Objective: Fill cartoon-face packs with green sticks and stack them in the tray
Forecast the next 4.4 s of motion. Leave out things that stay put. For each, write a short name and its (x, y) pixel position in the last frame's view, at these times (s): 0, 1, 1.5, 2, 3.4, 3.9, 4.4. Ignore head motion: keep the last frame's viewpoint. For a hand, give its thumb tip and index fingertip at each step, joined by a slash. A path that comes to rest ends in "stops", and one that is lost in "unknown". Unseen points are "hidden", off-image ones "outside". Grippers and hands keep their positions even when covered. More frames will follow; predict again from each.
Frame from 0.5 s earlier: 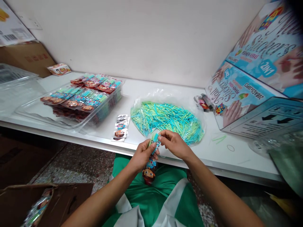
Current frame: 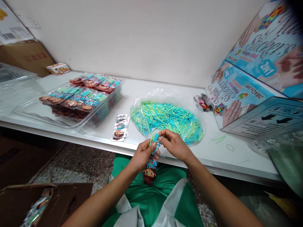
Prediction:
cartoon-face pack with sticks: (152, 158) (153, 159) (152, 160) (152, 160) (149, 142) (95, 111) (57, 89)
green stick: hidden (153, 139) (153, 140) (155, 138) (168, 132) (165, 130) (166, 129)
left hand: (157, 143)/(159, 146) (159, 144)/(159, 147) (158, 145)/(158, 149) (159, 145)/(160, 149) (152, 146)/(153, 138) unknown
right hand: (160, 138)/(157, 137) (161, 137)/(159, 133) (161, 138)/(158, 136) (162, 127)/(160, 128) (159, 134)/(156, 135) (155, 131)/(155, 132) (157, 131)/(157, 132)

